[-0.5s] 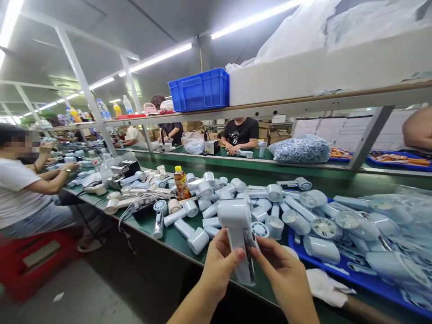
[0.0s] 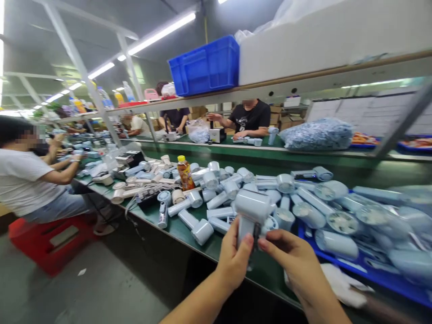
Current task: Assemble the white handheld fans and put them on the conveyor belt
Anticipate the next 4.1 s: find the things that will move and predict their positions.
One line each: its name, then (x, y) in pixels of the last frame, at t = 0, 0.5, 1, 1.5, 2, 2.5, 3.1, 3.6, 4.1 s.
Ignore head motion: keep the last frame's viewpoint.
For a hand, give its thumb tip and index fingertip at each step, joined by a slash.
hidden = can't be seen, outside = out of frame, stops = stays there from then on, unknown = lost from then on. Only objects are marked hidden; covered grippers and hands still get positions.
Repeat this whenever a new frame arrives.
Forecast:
white handheld fan body: (250, 219) (268, 216) (269, 215) (272, 218) (265, 216) (275, 220) (299, 236) (262, 220) (261, 210)
small fan handle faceplate: (258, 234) (274, 232) (280, 232) (279, 237) (276, 234) (282, 243) (297, 260) (265, 227) (269, 220)
mallet with white wrapped head and wooden handle: (351, 292) (351, 292) (351, 292) (351, 292) (351, 292) (351, 292) (351, 292) (353, 288) (322, 281)
left hand: (251, 234)/(248, 216) (273, 245)/(266, 219) (281, 244)/(263, 215) (274, 230)/(270, 226) (267, 230)/(264, 219) (286, 256)/(265, 219) (296, 273)/(284, 235) (276, 237)/(270, 232) (259, 209)/(262, 212)
right hand: (257, 241)/(263, 239) (268, 236)/(280, 241) (279, 230)/(277, 233) (286, 229)/(285, 235) (275, 233)/(274, 231) (279, 232)/(285, 240) (295, 258)/(280, 228) (359, 300)/(359, 293) (330, 292)/(321, 313)

